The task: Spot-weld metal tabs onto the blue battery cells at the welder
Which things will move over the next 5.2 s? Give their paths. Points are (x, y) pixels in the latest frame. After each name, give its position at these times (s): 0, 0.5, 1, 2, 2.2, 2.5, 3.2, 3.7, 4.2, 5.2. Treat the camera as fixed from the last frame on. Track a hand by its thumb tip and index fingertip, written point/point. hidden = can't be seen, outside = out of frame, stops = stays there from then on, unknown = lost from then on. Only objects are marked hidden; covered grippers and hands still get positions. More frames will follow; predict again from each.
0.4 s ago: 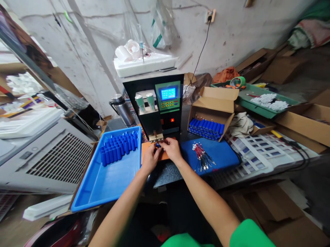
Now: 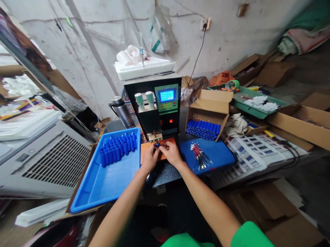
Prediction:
blue battery cell: (157, 145) (162, 147) (190, 118) (192, 117) hidden hidden hidden hidden hidden hidden
wire lead with metal tabs: hidden hidden hidden hidden hidden hidden hidden hidden (196, 132) (172, 148)
left hand: (159, 148)/(161, 148) (168, 149)/(165, 143) (194, 116)/(191, 115) (193, 125)/(197, 120) (192, 125)/(194, 119) (193, 127)/(196, 120) (158, 157)/(160, 153) (156, 158)/(158, 154) (161, 156)/(162, 151) (169, 160)/(168, 156)
right hand: (160, 146)/(160, 146) (196, 142)/(193, 142) (217, 139)/(214, 140) (218, 139)/(214, 140) (217, 140)/(214, 140) (217, 140)/(213, 140) (195, 139)/(193, 139) (193, 134)/(193, 137) (195, 126)/(195, 129) (173, 141)/(174, 144)

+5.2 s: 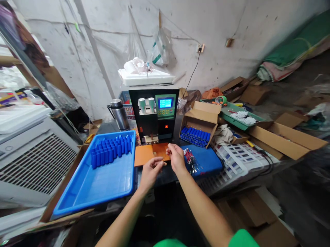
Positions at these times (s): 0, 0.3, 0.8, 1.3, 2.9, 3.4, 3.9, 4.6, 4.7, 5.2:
blue battery cell: hidden hidden hidden hidden hidden (154, 157) (152, 151) stops
wire lead with metal tabs: (168, 151) (168, 153) (164, 158) (157, 161) hidden (160, 160) (159, 150) (156, 146) stops
left hand: (164, 161)/(163, 159) (162, 163)/(160, 160) (162, 161)/(165, 163) (156, 164)/(157, 170) unknown
right hand: (169, 144)/(169, 147) (169, 146)/(169, 149) (167, 150)/(167, 152) (155, 161)/(156, 163) unknown

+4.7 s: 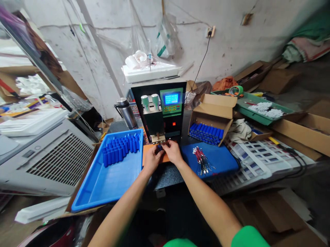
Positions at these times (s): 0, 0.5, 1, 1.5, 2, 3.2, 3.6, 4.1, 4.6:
left hand: (163, 150)/(163, 149) (163, 150)/(163, 148) (164, 150)/(164, 146) (162, 152)/(161, 147) (161, 157)/(161, 159) (163, 154)/(163, 148) (164, 149)/(163, 149) stops
right hand: (162, 143)/(162, 145) (162, 143)/(162, 146) (164, 145)/(164, 146) (167, 147)/(170, 152) (169, 145)/(170, 150) (169, 145)/(170, 149) (169, 145)/(169, 148) (168, 144)/(169, 149) (163, 143)/(164, 147)

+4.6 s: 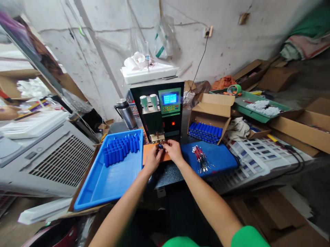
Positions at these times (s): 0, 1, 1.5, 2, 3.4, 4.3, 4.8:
blue battery cell: (160, 146) (159, 146) (159, 146) (160, 147) (191, 123) hidden hidden
right hand: (163, 143)/(163, 147) (161, 143)/(161, 146) (161, 143)/(162, 145) (163, 144)/(162, 147) (193, 124)/(193, 125) (201, 143)/(200, 145) (211, 126)/(210, 128)

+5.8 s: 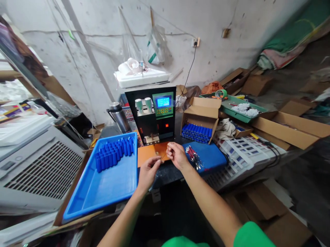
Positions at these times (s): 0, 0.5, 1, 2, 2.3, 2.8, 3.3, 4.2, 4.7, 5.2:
blue battery cell: hidden hidden hidden hidden (129, 158) (155, 149) stops
wire lead with metal tabs: (166, 154) (165, 158) (158, 159) (155, 158) (158, 154) (160, 149) (158, 145) stops
left hand: (161, 160)/(161, 158) (163, 164)/(163, 160) (155, 162)/(155, 166) (117, 169)/(117, 164) (135, 159)/(133, 155) (159, 151)/(159, 149) (159, 151)/(158, 146) (159, 150)/(159, 146) (159, 150)/(159, 146) (159, 150)/(158, 149)
right hand: (169, 144)/(171, 147) (167, 145)/(168, 149) (160, 152)/(159, 154) (154, 157)/(155, 159) (156, 152)/(157, 154) (161, 145)/(162, 147) (158, 145)/(158, 146) (157, 145)/(157, 147) (157, 145)/(157, 147) (158, 148)/(161, 153)

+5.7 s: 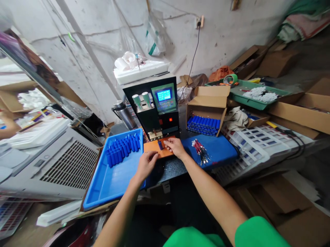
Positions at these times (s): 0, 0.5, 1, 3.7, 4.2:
wire lead with metal tabs: (164, 143) (161, 151) (165, 145) hidden hidden
left hand: (158, 153)/(159, 153) (160, 152)/(161, 154) (162, 155)/(165, 145) (162, 146)/(163, 143) (161, 146)/(163, 143)
right hand: (164, 141)/(167, 146) (160, 150)/(161, 150) (166, 142)/(167, 144) unknown

